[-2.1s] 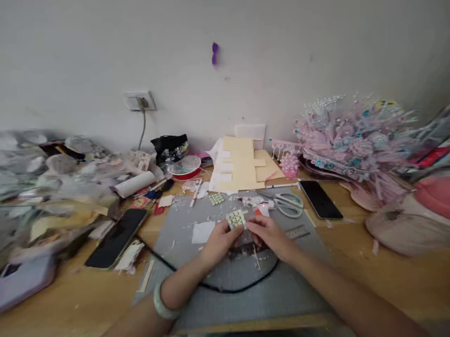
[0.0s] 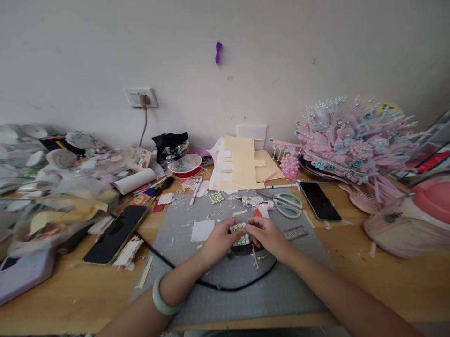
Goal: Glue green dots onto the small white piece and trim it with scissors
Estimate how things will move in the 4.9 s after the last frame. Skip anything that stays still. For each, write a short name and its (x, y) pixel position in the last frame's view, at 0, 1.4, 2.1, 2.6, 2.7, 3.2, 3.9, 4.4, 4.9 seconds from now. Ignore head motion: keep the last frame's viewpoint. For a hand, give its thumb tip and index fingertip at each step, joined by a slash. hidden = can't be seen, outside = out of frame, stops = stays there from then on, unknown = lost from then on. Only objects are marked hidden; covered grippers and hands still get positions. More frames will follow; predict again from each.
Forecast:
small white piece with green dots: (240, 234) (239, 225) (235, 225) (235, 228) (236, 228) (237, 230) (236, 229) (230, 221) (220, 211)
left hand: (246, 229)/(246, 230) (242, 220)/(234, 213) (242, 225)/(238, 220) (243, 224)/(241, 226) (244, 224)/(242, 227) (245, 228)/(244, 228) (244, 226)/(242, 226) (237, 217)/(234, 218) (226, 206)/(221, 204)
right hand: (244, 226)/(248, 232) (244, 221)/(246, 229) (243, 226)/(243, 232) (241, 226)/(243, 231) (241, 226)/(244, 232) (244, 224)/(245, 229) (243, 223)/(245, 230) (258, 216)/(268, 222) (262, 208)/(261, 216)

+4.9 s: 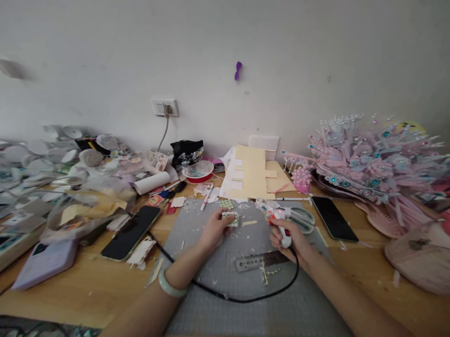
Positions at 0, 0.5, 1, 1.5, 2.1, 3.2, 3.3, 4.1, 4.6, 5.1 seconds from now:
small white piece with green dots: (231, 219) (228, 217) (229, 219) (230, 220) (229, 219) (228, 217) (228, 217) (231, 220) (248, 237) (247, 237)
white hot glue gun with orange trigger: (275, 214) (266, 216) (265, 219) (265, 220) (264, 221) (263, 222) (263, 222) (276, 215) stops
left hand: (237, 215)/(231, 213) (233, 212)/(230, 212) (233, 214)/(232, 214) (233, 215)/(232, 214) (233, 214)/(231, 214) (232, 212)/(230, 214) (232, 212)/(230, 214) (235, 214)/(233, 216) (254, 231)/(250, 230) (253, 232)/(250, 232)
right hand: (272, 221)/(272, 228) (265, 235)/(258, 231) (262, 237)/(261, 239) (261, 236)/(265, 243) (261, 237)/(264, 243) (260, 239)/(264, 246) (260, 239)/(263, 246) (269, 224)/(270, 231) (273, 218)/(277, 219) (259, 234)/(255, 235)

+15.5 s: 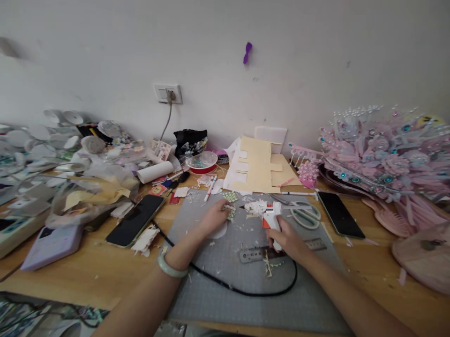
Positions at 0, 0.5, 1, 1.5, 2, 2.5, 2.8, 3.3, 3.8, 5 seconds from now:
small white piece with green dots: (230, 212) (231, 213) (231, 213) (231, 213) (231, 213) (231, 213) (231, 214) (231, 213) (231, 213) (254, 233)
white hot glue gun with orange trigger: (267, 211) (259, 216) (258, 216) (259, 217) (259, 219) (258, 218) (258, 218) (259, 216) (261, 215) (274, 208)
left hand: (229, 210)/(233, 208) (230, 211)/(235, 209) (230, 211)/(235, 210) (230, 211)/(234, 209) (229, 211)/(234, 210) (229, 211)/(234, 209) (229, 211)/(233, 209) (230, 212)/(234, 209) (230, 212)/(234, 209) (258, 228)/(253, 225)
right hand: (267, 232)/(268, 230) (265, 236)/(263, 235) (264, 235)/(260, 234) (264, 237)/(264, 238) (265, 239)/(266, 241) (264, 238)/(266, 241) (264, 237)/(267, 241) (264, 236)/(266, 240) (265, 234)/(266, 238) (275, 215)/(281, 220)

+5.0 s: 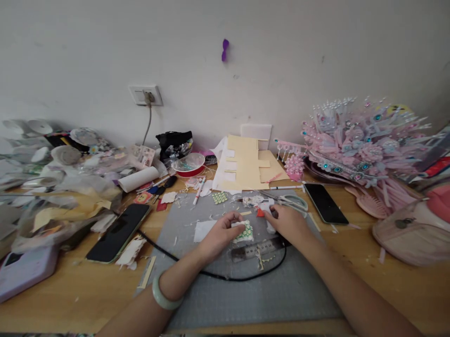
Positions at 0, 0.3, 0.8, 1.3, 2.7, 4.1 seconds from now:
right hand: (265, 211)/(271, 215) (250, 228)/(251, 232) (249, 232)/(250, 232) (249, 233)/(249, 234) (248, 228)/(249, 232) (247, 230)/(249, 236)

